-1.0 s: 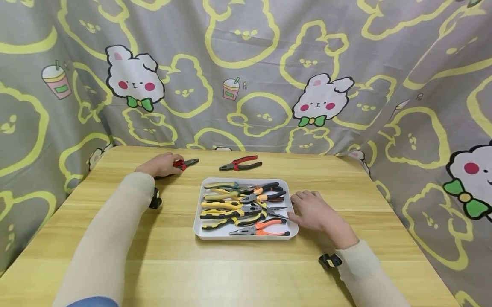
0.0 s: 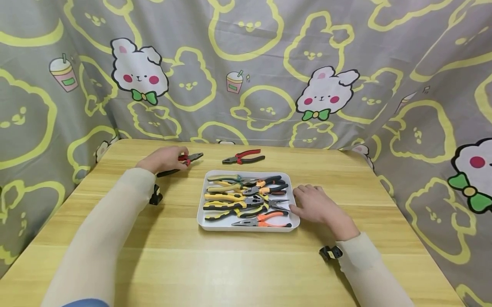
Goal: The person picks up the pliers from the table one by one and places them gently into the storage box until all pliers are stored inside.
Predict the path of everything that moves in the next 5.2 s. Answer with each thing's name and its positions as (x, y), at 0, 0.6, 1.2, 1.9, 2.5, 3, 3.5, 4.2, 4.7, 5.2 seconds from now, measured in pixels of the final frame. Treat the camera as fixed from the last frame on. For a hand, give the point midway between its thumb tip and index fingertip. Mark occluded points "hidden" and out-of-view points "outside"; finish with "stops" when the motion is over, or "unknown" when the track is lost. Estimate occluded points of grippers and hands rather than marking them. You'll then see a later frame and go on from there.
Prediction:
red and black pliers: (184, 160) (193, 161) (214, 172) (238, 189) (248, 205) (253, 212) (265, 212) (262, 213) (258, 214) (255, 215)
left hand: (187, 162) (196, 164) (216, 174) (242, 193) (252, 208) (255, 217) (266, 219) (262, 218) (257, 215) (246, 198)

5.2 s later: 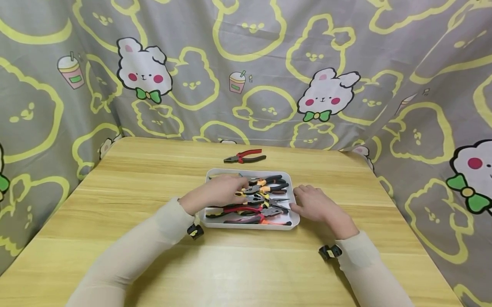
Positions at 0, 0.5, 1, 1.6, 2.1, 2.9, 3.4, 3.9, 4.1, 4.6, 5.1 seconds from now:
left hand: (247, 196) (230, 187) (217, 186) (209, 186) (207, 189) (206, 190) stops
right hand: (293, 201) (294, 202) (294, 202) (293, 202) (293, 203) (286, 187) (271, 176) (263, 164) (260, 161) (250, 156) (244, 157)

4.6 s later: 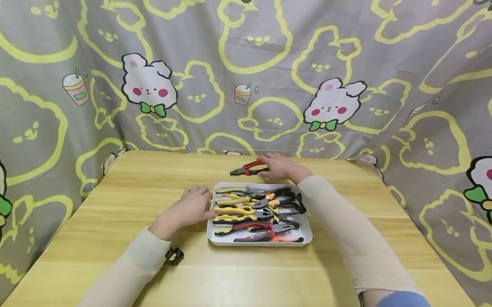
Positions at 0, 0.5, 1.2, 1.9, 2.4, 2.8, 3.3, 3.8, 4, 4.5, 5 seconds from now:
red and black pliers: (250, 170) (250, 170) (252, 170) (262, 170) (268, 163) (272, 166) (273, 180) (271, 193) (268, 199) (259, 208) (251, 209)
right hand: (257, 167) (250, 168) (249, 173) (261, 172) (267, 166) (270, 169) (273, 183) (271, 197) (269, 202) (257, 208) (250, 209)

